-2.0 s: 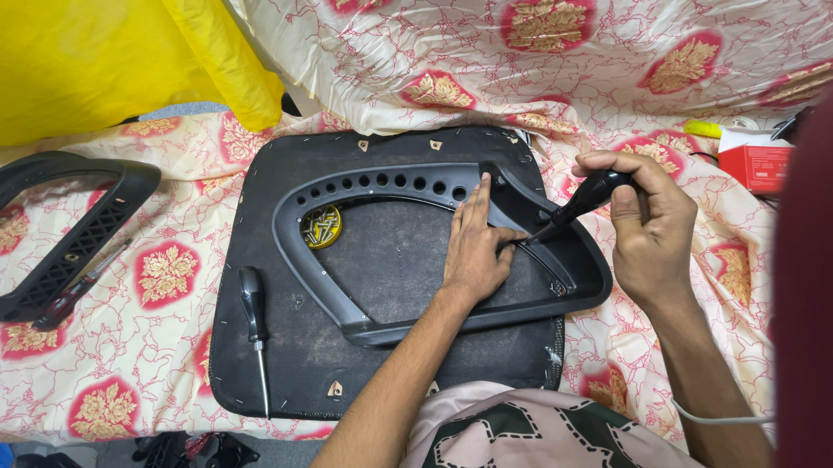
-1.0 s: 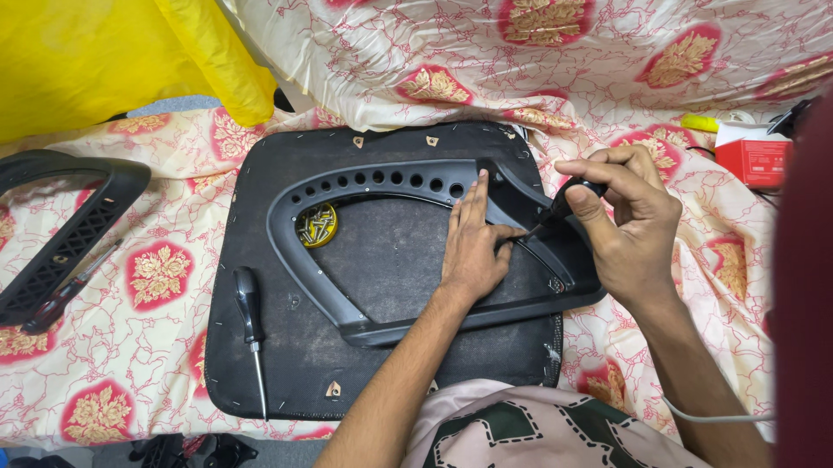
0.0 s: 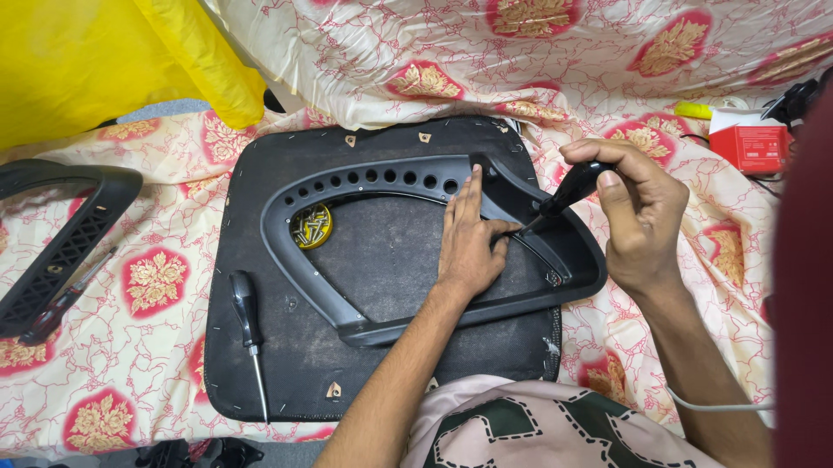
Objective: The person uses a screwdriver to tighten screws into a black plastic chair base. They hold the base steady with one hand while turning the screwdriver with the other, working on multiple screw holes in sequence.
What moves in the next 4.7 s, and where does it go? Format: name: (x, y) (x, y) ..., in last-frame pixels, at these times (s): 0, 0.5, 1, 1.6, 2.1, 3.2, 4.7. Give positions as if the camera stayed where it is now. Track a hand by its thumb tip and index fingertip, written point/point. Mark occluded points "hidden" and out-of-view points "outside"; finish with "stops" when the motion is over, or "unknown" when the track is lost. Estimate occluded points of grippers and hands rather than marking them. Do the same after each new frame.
right hand: (600, 175)/(578, 161) (594, 165)/(575, 159) (579, 175)/(581, 156) (583, 176)/(585, 152) (601, 170)/(587, 148) (606, 162)/(592, 148) (579, 175)/(584, 151)

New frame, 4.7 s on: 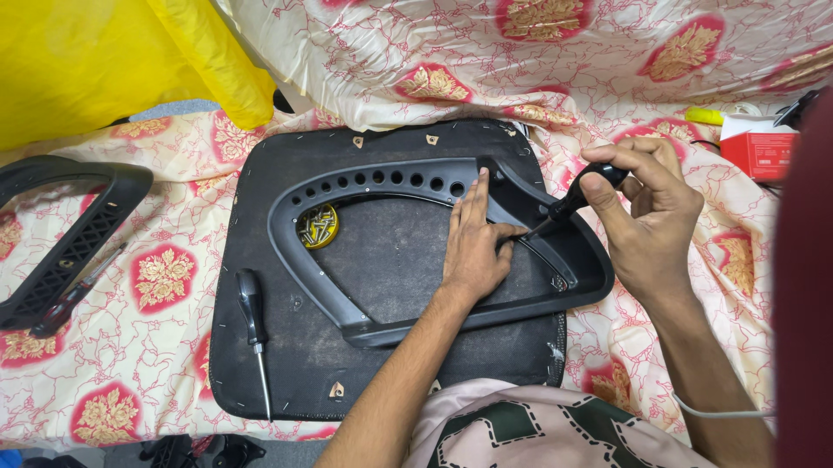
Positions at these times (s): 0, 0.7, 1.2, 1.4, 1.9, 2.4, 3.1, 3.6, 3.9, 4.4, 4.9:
left hand: (507, 247)/(523, 231) (505, 247)/(521, 231) (513, 256)/(522, 232) (511, 254)/(521, 231) (507, 254)/(519, 232) (500, 253)/(515, 233) (506, 252)/(516, 234) (522, 254)/(516, 239) (524, 251)/(516, 238) (525, 239)/(511, 234) (521, 246)/(509, 234)
right hand: (585, 179)/(591, 155) (592, 175)/(593, 144) (581, 182)/(585, 159) (603, 181)/(591, 158) (600, 173)/(588, 160) (579, 181)/(590, 148) (582, 187)/(601, 150) (590, 182)/(611, 146) (588, 185)/(610, 149) (589, 183)/(610, 145) (587, 180)/(610, 141)

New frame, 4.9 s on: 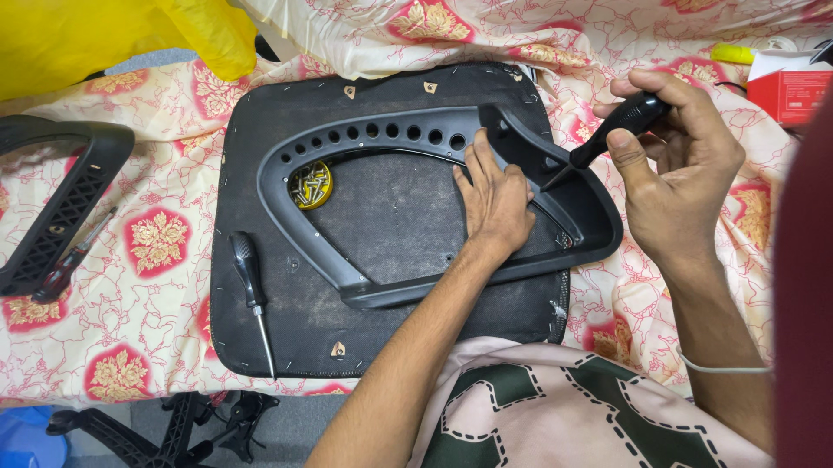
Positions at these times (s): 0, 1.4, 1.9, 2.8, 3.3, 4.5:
right hand: (607, 126)/(636, 78) (601, 131)/(627, 85) (603, 120)/(623, 85) (615, 120)/(623, 101) (622, 120)/(630, 95) (622, 123)/(642, 101)

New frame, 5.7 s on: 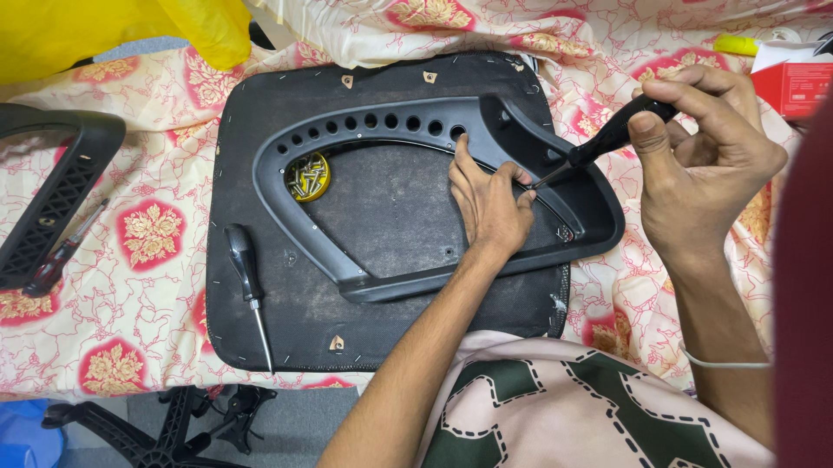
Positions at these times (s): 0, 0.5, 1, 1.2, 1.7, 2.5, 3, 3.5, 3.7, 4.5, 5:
black-handled screwdriver: (600, 142) (596, 143) (589, 146) (574, 144) (583, 142) (611, 130) (517, 94) (483, 99) (484, 99) (468, 110) (477, 103)
left hand: (534, 197)/(523, 189) (535, 197)/(524, 188) (532, 198)/(525, 188) (535, 196)/(525, 185) (535, 199)/(527, 188) (537, 199)/(526, 188) (447, 160)/(425, 156) (448, 159)/(445, 159) stops
right hand: (629, 109)/(648, 82) (630, 117)/(636, 95) (617, 131)/(618, 124) (599, 123)/(591, 114) (611, 117)/(615, 100) (653, 97)/(664, 78) (545, 72)/(563, 36) (500, 76)/(512, 45) (501, 77)/(515, 43) (478, 94)/(479, 76) (490, 78)/(497, 55)

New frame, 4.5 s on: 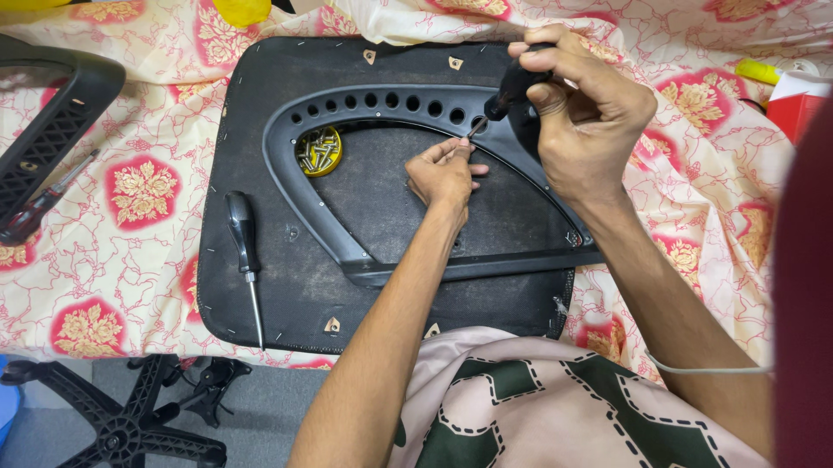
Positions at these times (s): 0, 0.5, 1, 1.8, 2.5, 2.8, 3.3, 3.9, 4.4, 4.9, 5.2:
black-handled screwdriver: (509, 91) (520, 85) (520, 84) (520, 83) (515, 83) (506, 85) (501, 85) (502, 77) (502, 74) (506, 68) (511, 67)
left hand: (465, 143)/(464, 143) (463, 145)/(461, 143) (455, 142)/(450, 137) (488, 102)/(502, 73) (484, 108)/(497, 75) (480, 117)/(504, 76) (500, 119)/(503, 88) (499, 110)/(489, 41) (505, 105)/(494, 33) (502, 96)/(501, 26) (510, 96)/(506, 31)
right hand: (522, 76)/(528, 56) (538, 59)/(551, 35) (546, 53)/(556, 35) (543, 48)/(556, 20) (530, 53)/(537, 29) (523, 63)/(518, 45) (501, 73)/(512, 54) (503, 66)/(526, 10) (489, 62)/(516, 7) (497, 63)/(517, 1) (518, 57)/(535, 8)

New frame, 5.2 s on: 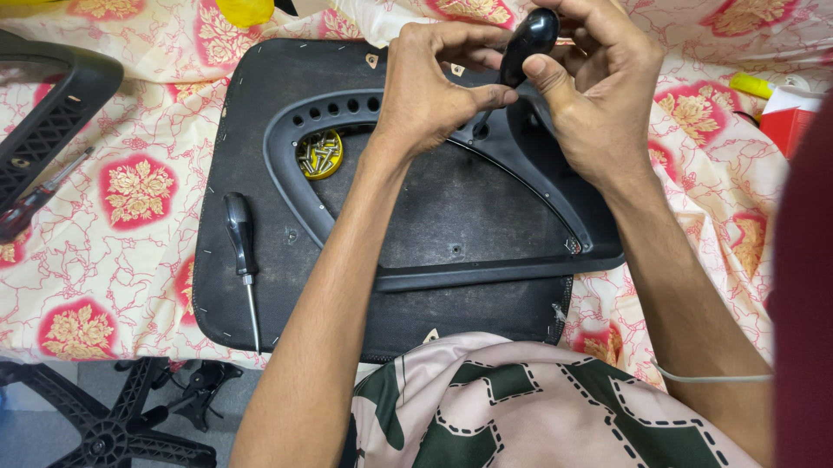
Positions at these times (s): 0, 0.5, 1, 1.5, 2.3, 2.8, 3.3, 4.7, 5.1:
left hand: (511, 99)/(508, 35) (511, 99)/(502, 42) (508, 99)/(500, 43) (509, 101)/(501, 45) (509, 101)/(502, 46) (511, 105)/(501, 48) (511, 111)/(504, 67) (519, 121)/(504, 50) (457, 162)/(457, 135)
right hand: (520, 59)/(537, 12) (512, 58)/(529, 8) (512, 54)/(527, 7) (511, 58)/(527, 10) (513, 60)/(530, 9) (512, 64)/(527, 15) (514, 69)/(517, 18) (521, 45)/(525, 19) (530, 52)/(539, 20)

